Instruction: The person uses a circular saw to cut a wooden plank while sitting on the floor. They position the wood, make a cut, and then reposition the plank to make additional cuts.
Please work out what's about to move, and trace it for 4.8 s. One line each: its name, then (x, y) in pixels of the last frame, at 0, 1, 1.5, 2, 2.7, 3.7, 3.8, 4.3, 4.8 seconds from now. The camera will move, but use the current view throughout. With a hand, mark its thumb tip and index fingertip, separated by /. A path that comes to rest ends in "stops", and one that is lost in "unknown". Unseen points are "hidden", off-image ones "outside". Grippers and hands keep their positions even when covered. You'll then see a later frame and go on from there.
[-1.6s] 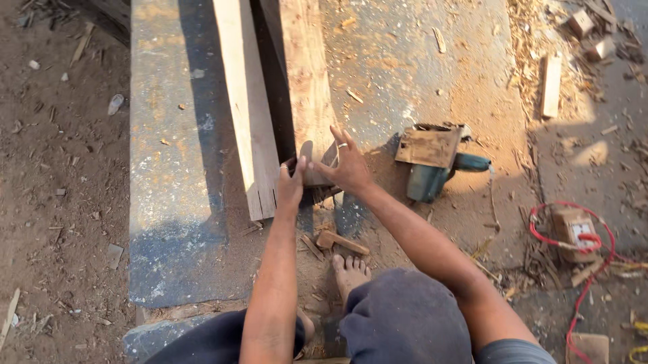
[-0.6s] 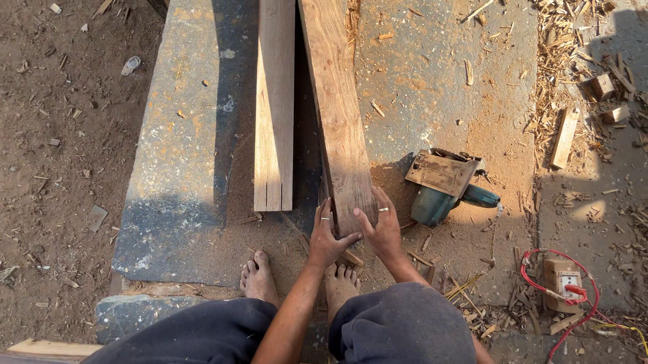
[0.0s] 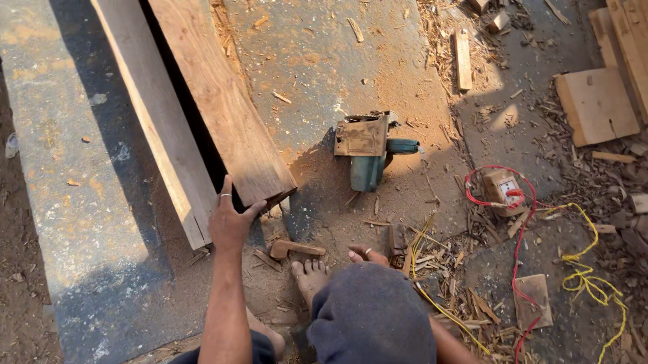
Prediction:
brown wooden beam: (215, 86) (196, 52) (196, 52) (196, 52) (196, 52) (196, 52) (196, 52) (215, 82) (233, 111)
left hand: (265, 205)/(225, 181) (281, 158)/(265, 153) unknown
right hand: (351, 248)/(348, 241) (314, 296)/(300, 264) unknown

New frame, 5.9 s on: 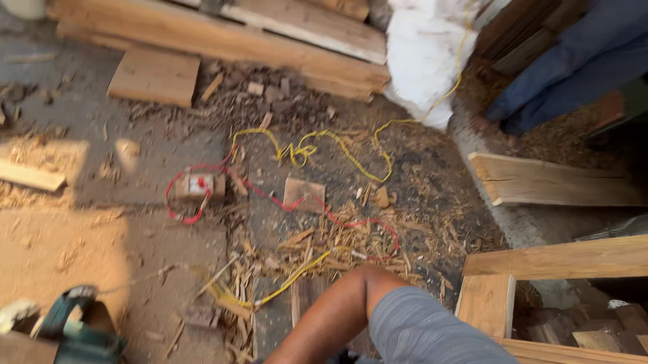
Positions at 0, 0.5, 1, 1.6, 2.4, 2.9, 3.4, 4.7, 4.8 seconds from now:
teal circular saw: (63, 332) (63, 332) (63, 332) (63, 332) (77, 294) (58, 325) outside outside outside

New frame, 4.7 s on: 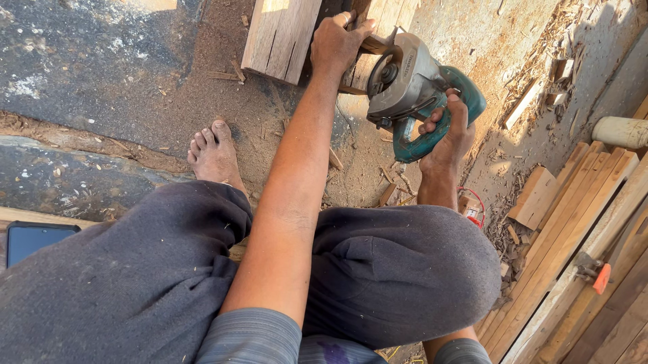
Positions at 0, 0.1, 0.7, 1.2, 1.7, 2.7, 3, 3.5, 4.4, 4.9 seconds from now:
brown wooden beam: (383, 17) (383, 17) (386, 13) (386, 9) (384, 5) outside outside outside outside (384, 11)
teal circular saw: (417, 93) (417, 93) (415, 91) (412, 85) (412, 78) (415, 65) (417, 61) (421, 54) (422, 55) (400, 90)
left hand: (378, 20)/(350, 10) (378, 20)/(350, 9) (378, 19)/(352, 10) (377, 17)/(352, 8) (375, 16)/(348, 6) (375, 16)/(348, 4) (373, 16)/(349, 6) (372, 16)/(350, 5) (368, 11)/(351, 3) (369, 11)/(351, 2)
right hand: (453, 99)/(447, 91) (453, 99)/(447, 91) (450, 98)/(446, 91) (444, 99)/(439, 97) (444, 93)/(440, 96) (449, 79)/(445, 82) (451, 74)/(447, 77) (456, 63)/(451, 67) (456, 66)/(451, 61) (437, 105)/(430, 96)

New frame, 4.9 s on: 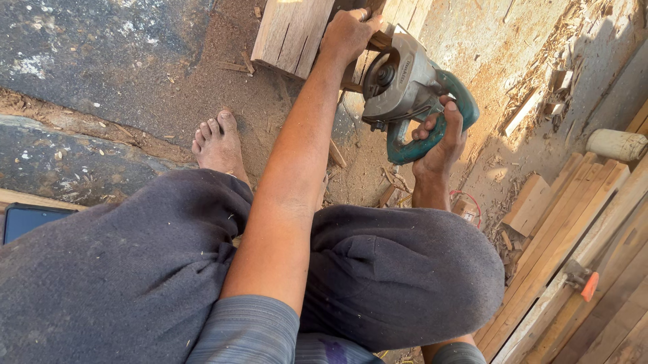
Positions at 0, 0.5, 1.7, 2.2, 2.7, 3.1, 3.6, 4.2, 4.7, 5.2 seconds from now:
brown wooden beam: (401, 15) (407, 7) outside outside outside outside outside outside outside outside
teal circular saw: (413, 93) (401, 83) (391, 69) (397, 54) (402, 44) (407, 38) (410, 34) (413, 30) (416, 27) (415, 81)
left hand: (387, 14)/(369, 5) (388, 15)/(371, 7) (388, 11)/outside (385, 9)/outside (383, 10)/outside (383, 10)/outside (383, 10)/outside (384, 10)/outside (383, 8)/outside outside
right hand: (451, 109)/(443, 100) (448, 101)/(440, 93) (448, 87)/(441, 86) (454, 73)/(445, 74) (459, 62)/(450, 68) (462, 54)/(453, 60) (465, 48)/(455, 55) (468, 45)/(457, 51) (469, 41)/(458, 43) (450, 99)/(445, 93)

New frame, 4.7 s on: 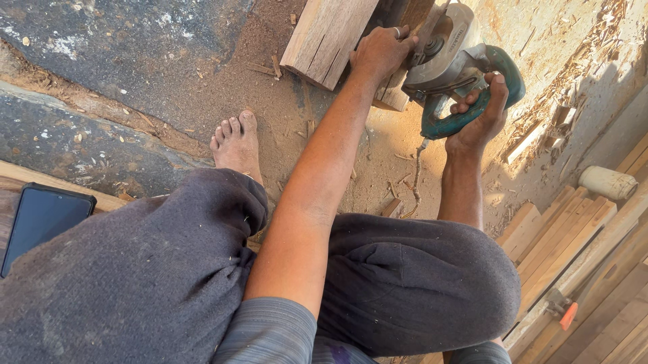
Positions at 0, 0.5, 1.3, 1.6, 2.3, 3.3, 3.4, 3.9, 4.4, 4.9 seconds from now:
brown wooden beam: (420, 12) (428, 23) outside outside outside (339, 1) outside outside outside outside
teal circular saw: (459, 66) (452, 116) (451, 169) stops
left hand: (419, 37)/(409, 23) outside (408, 40)/(371, 15) (422, 44)/(377, 27) (325, 5)/outside (315, 48)/outside (317, 38)/outside outside outside outside
right hand: (499, 80)/(485, 79) (474, 132)/(468, 124) (460, 182)/(453, 176) (466, 181)/(456, 176) (492, 238)/(486, 235) (460, 215)/(430, 196) (462, 219)/(433, 199) (450, 217)/(424, 202) (441, 227)/(422, 213) (481, 217)/(471, 214)

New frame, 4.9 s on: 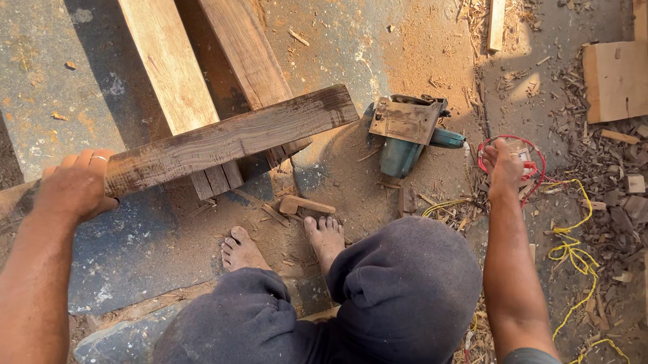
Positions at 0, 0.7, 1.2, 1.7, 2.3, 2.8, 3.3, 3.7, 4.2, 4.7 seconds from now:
brown wooden beam: (142, 169) (132, 116) (148, 131) (157, 124) (176, 127) (173, 124) (173, 123) (171, 122) (170, 123) (162, 126)
teal circular saw: (410, 131) (409, 130) (404, 134) (403, 128) (375, 148) (363, 132) (366, 127) (365, 126) (363, 125) (361, 118)
left hand: (114, 206)/(106, 151) (242, 109)/(189, 35) (257, 127)/(211, 61) (276, 117)/(253, 48) (299, 136)/(283, 68) stops
right hand: (500, 135)/(492, 137) (460, 116)/(441, 124) (443, 122)/(438, 121) (451, 99)/(447, 95) (454, 98)/(421, 115) (436, 79)/(414, 93) (437, 71)/(419, 89) (433, 70)/(419, 81) (431, 70)/(415, 82) (425, 66)/(410, 86)

